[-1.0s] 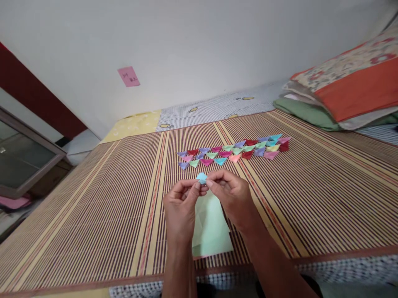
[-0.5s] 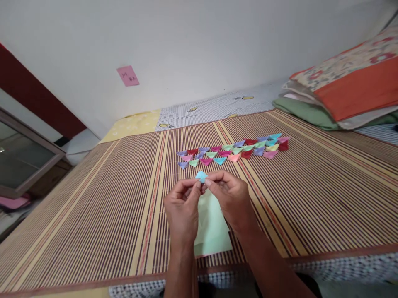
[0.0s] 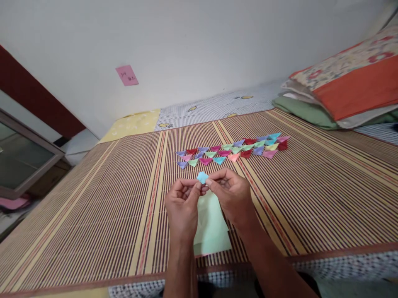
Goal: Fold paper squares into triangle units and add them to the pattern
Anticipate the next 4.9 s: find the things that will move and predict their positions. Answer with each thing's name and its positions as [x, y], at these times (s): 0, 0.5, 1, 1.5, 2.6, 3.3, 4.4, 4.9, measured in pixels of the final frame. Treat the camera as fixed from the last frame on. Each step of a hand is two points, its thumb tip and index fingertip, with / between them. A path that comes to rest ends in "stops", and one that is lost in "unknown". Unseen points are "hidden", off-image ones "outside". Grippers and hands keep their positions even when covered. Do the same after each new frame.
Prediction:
light blue folded paper unit: [202, 178] [202, 179] [201, 180] [202, 181] [203, 181] [202, 185] [208, 187] [207, 186]
left hand: [203, 182]/[199, 184] [202, 180]/[204, 185] [204, 182]/[201, 188] [206, 183]/[203, 190] [203, 182]/[204, 190] [201, 182]/[199, 181] [207, 183]/[209, 187] [210, 183]/[206, 184]
right hand: [206, 179]/[209, 180] [207, 180]/[212, 180] [209, 177]/[209, 178] [206, 183]/[208, 194] [209, 184]/[209, 194] [209, 185]/[206, 195] [216, 178]/[210, 184] [216, 180]/[211, 182]

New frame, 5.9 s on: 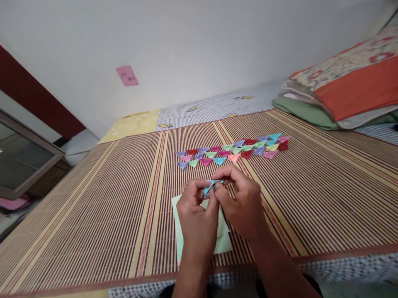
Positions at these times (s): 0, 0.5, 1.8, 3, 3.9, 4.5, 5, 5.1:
light blue folded paper unit: [212, 185] [221, 182] [217, 182] [220, 207] [209, 191] [205, 193] [211, 187] [212, 187]
left hand: [215, 187]/[213, 188] [217, 187]/[221, 186] [215, 189]/[220, 189] [215, 200]/[229, 195] [206, 187]/[208, 189] [209, 189]/[210, 192] stops
right hand: [221, 184]/[215, 182] [231, 179]/[224, 178] [224, 176]/[218, 179] [214, 191]/[210, 183] [216, 184]/[214, 190] [211, 186]/[209, 190] [223, 178]/[219, 182] [223, 178]/[218, 182]

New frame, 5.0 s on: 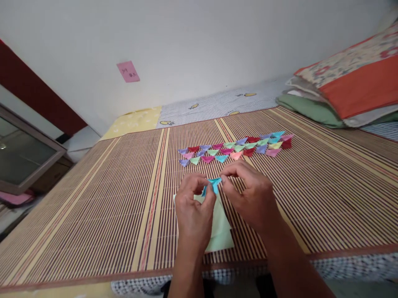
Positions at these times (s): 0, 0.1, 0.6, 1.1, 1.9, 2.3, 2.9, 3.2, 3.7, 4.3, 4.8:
left hand: [209, 186]/[214, 189] [209, 185]/[214, 189] [211, 185]/[217, 188] [211, 183]/[218, 185] [208, 185]/[209, 180] [209, 186]/[212, 188] [209, 188]/[212, 191] [210, 188]/[212, 192] [210, 189]/[215, 188] [209, 187]/[215, 188] [211, 186]/[218, 187]
right hand: [226, 175]/[222, 180] [226, 175]/[221, 179] [228, 178]/[218, 183] [225, 177]/[216, 179] [221, 184]/[214, 187] [220, 185]/[214, 189] [219, 184]/[214, 190] [219, 184]/[215, 191] [218, 183]/[216, 190] [218, 185]/[215, 190] [221, 183]/[216, 191]

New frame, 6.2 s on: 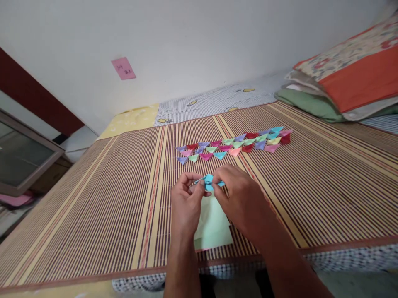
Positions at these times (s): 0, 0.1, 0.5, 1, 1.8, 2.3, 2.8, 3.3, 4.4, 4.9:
light blue folded paper unit: [208, 182] [209, 182] [212, 185] [213, 188] [206, 187] [206, 185] [209, 190] [208, 191] [199, 188] [200, 189]
left hand: [207, 178]/[202, 179] [208, 179]/[203, 179] [211, 180]/[206, 181] [213, 180]/[209, 181] [206, 186]/[213, 182] [202, 185]/[208, 184] [190, 167]/[207, 174] [195, 172]/[209, 179] [185, 176]/[202, 168] [192, 176]/[205, 170]
right hand: [219, 180]/[217, 189] [218, 179]/[217, 189] [218, 182]/[216, 188] [215, 182]/[214, 190] [208, 185]/[207, 191] [206, 185]/[206, 191] [212, 184]/[209, 193] [208, 186]/[206, 191] [212, 182]/[204, 185] [211, 184]/[207, 191]

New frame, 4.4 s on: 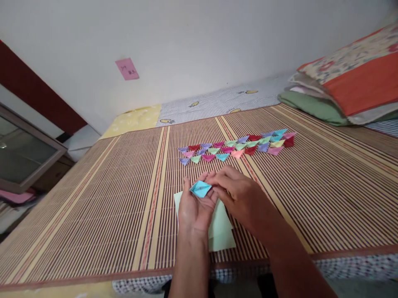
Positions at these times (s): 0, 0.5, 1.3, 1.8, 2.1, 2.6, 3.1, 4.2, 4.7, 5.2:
light blue folded paper unit: [201, 190] [202, 190] [257, 157] [249, 157] stops
pale green paper square: [219, 219] [219, 219] [219, 219] [219, 219] [219, 219] [219, 219] [219, 219] [205, 219] [199, 171] [195, 177]
left hand: [188, 177]/[204, 170] [194, 178]/[207, 171] [179, 176]/[190, 168] [181, 178]/[189, 171] [180, 178]/[188, 172] [177, 178]/[185, 173] [179, 178]/[185, 173] [145, 183]/[150, 177] [146, 181]/[154, 178] [186, 178]/[181, 182]
right hand: [215, 184]/[206, 187] [213, 187]/[209, 193] [266, 156]/[263, 160] [248, 157]/[248, 151] [253, 153]/[250, 156] [250, 154]/[252, 149] unknown

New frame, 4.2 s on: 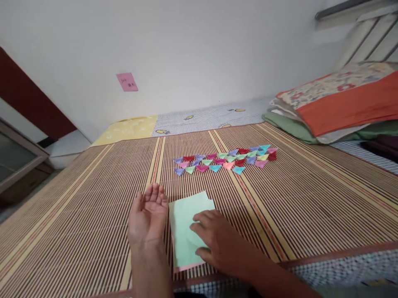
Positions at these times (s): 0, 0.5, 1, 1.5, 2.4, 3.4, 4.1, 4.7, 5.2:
pale green paper square: [201, 226] [197, 180] [195, 184] [198, 185] [207, 184] [194, 171] [207, 177] [193, 179] [195, 162]
left hand: [142, 192]/[147, 186] [143, 190]/[151, 187] [183, 187]/[178, 191] [185, 187]/[182, 185] [187, 188]/[184, 196] [192, 184]/[189, 190] [186, 183]/[187, 192] [194, 185]/[193, 198] [197, 185]/[200, 185]
right hand: [197, 248]/[194, 237] [216, 180]/[217, 181] [219, 176]/[219, 178] [213, 184]/[212, 182] [222, 180]/[226, 184] [220, 176]/[213, 184] [214, 178]/[212, 176] [220, 185]/[211, 172] [209, 184]/[212, 192]

